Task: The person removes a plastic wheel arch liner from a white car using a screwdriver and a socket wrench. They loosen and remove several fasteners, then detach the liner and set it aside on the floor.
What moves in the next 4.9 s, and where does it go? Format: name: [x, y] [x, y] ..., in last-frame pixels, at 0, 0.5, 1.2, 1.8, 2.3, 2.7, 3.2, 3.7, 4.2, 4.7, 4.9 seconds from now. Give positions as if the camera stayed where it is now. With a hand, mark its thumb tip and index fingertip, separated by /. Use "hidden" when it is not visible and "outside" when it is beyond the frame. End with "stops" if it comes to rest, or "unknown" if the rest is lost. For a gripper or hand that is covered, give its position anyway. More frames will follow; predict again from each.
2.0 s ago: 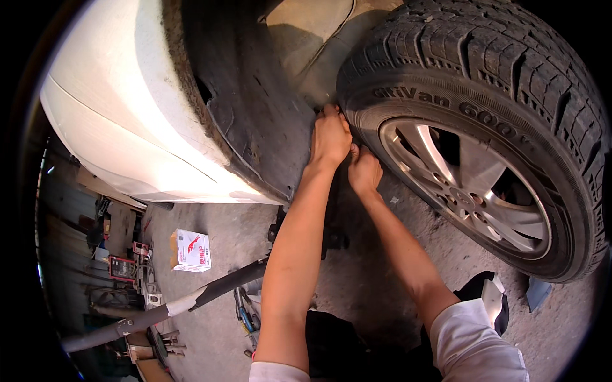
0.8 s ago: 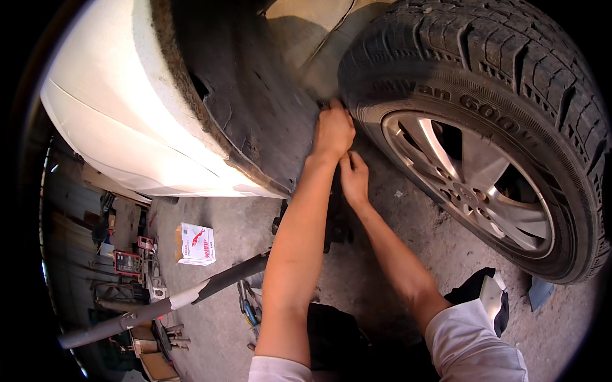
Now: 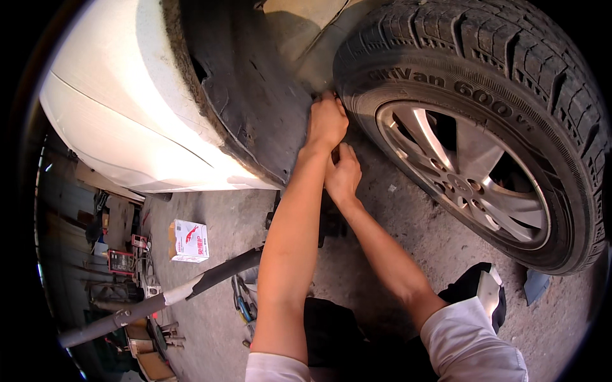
ratchet socket wrench: [337, 150] [336, 151] [351, 122] [338, 148] [335, 153] [325, 98] [328, 102] [329, 103] [336, 100] [319, 95] [327, 105]
left hand: [336, 100]/[332, 96] [335, 103]/[329, 99] [342, 100]/[335, 96] [337, 103]/[330, 99] [337, 105]/[329, 101] [341, 112]/[335, 100] [345, 117]/[334, 100] [340, 108]/[333, 94] stops
right hand: [323, 147]/[334, 153] [325, 146]/[333, 148] [345, 131]/[353, 135] [330, 144]/[338, 147] [328, 147]/[336, 156] [345, 163]/[350, 164] [367, 193]/[368, 191] [363, 195]/[363, 194] [366, 196]/[365, 195] [369, 195]/[367, 192] [367, 192]/[367, 190]

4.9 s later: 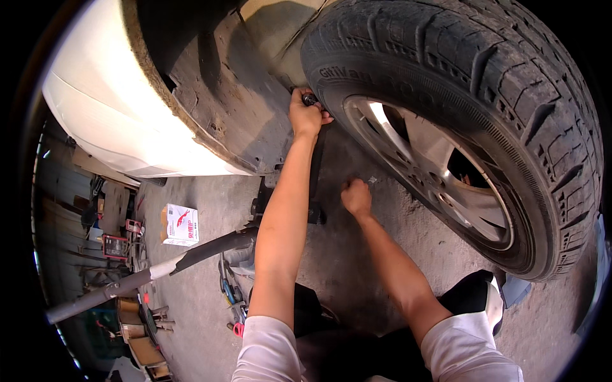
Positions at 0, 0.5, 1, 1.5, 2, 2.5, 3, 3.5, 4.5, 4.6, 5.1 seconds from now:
ratchet socket wrench: [310, 99] [314, 114] [332, 119] hidden hidden hidden [311, 90] [311, 92] [309, 96] [309, 96] [319, 101]
left hand: [319, 106]/[315, 94] [313, 99]/[313, 94] [326, 103]/[322, 98] [334, 101]/[331, 96] [352, 94]/[345, 91] [351, 97]/[343, 92] [330, 105]/[319, 93] [322, 109]/[318, 105] [322, 105]/[320, 96] [322, 105]/[319, 97] [320, 105]/[314, 98]
right hand: [348, 183]/[348, 181] [312, 126]/[320, 116] [324, 120]/[329, 121] [325, 122]/[336, 109] [339, 122]/[350, 110] [335, 134]/[346, 121] [334, 121]/[341, 116] [322, 123]/[329, 119] [324, 129]/[322, 123] [323, 132]/[320, 126] [326, 133]/[316, 132]

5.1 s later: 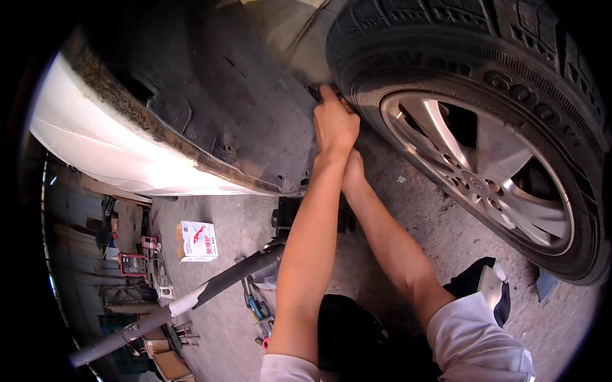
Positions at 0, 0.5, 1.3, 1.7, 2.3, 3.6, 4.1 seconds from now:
left hand: [342, 100]/[334, 93] [340, 101]/[331, 93] [337, 102]/[331, 96] [341, 101]/[336, 94] [347, 99]/[340, 91] [343, 114]/[335, 95] [345, 106]/[337, 94]
right hand: [348, 131]/[337, 131] [344, 131]/[335, 133] [341, 132]/[334, 129] [343, 135]/[332, 129] [358, 118]/[349, 113] [347, 132]/[342, 124] [348, 132]/[343, 125]

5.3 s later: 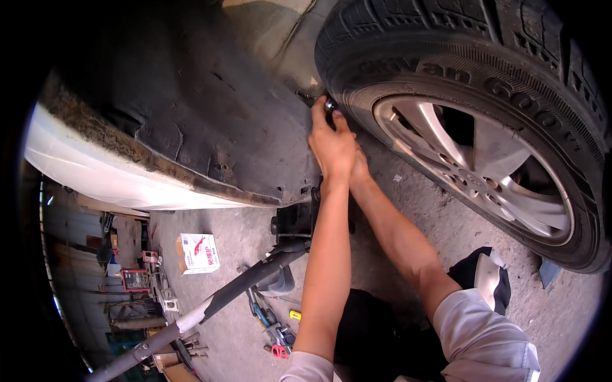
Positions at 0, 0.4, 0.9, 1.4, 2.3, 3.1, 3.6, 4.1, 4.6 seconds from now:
left hand: [336, 111]/[326, 98] [338, 114]/[327, 102] [347, 120]/[331, 101] [337, 120]/[325, 104] [347, 120]/[332, 99] [343, 120]/[329, 102] [335, 121]/[320, 103] [343, 120]/[330, 105] [339, 120]/[328, 111]
right hand: [340, 136]/[339, 127] [345, 130]/[341, 124] [344, 132]/[342, 124] [350, 119]/[342, 117] [352, 123]/[347, 118] [350, 121]/[344, 121] [341, 131]/[335, 131] [346, 124]/[343, 126] [345, 118]/[341, 118]

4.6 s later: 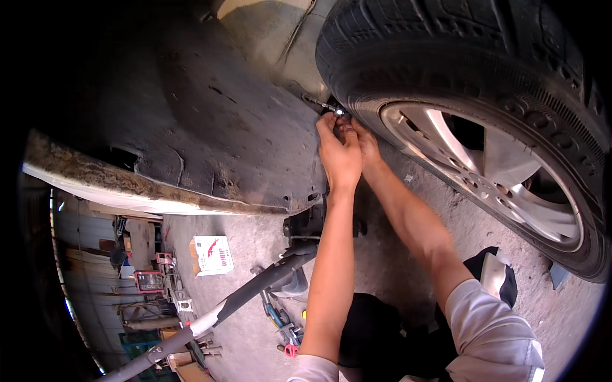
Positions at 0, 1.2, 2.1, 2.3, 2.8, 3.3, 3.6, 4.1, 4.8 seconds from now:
ratchet socket wrench: [339, 115] [345, 113] [331, 104] [328, 106] [331, 104] [323, 101] [323, 96] [324, 101] [313, 104]
left hand: [342, 125]/[330, 117] [340, 104]/[355, 119] [348, 120]/[333, 120] [349, 130]/[318, 121] [347, 126]/[343, 109] [329, 154]/[336, 141] [321, 149]/[335, 139] [346, 132]/[359, 125] [349, 135]/[360, 129]
right hand: [349, 121]/[345, 122] [366, 141]/[369, 129] [321, 121]/[341, 123] [312, 121]/[334, 125] [327, 142]/[340, 102] [316, 126]/[335, 120] [328, 134]/[334, 110] [329, 134]/[334, 102] [323, 132]/[328, 117]

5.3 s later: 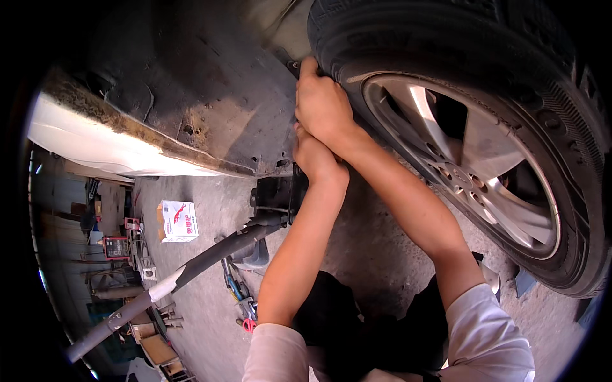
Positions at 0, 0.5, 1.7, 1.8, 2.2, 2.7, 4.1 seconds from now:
ratchet socket wrench: [299, 70] [306, 72] [299, 75] [301, 74] [306, 78] [298, 84] [310, 76]
left hand: [305, 119]/[319, 111] [316, 115]/[330, 108] [321, 133]/[324, 131] [320, 134]/[324, 133] [330, 127]/[334, 120] [323, 123]/[331, 120] [352, 181]/[359, 183]
right hand: [306, 94]/[312, 79] [305, 88]/[316, 80] [296, 90]/[312, 83] [298, 93]/[312, 84] [314, 102]/[319, 84] [299, 92]/[312, 77] [295, 75]/[303, 82]

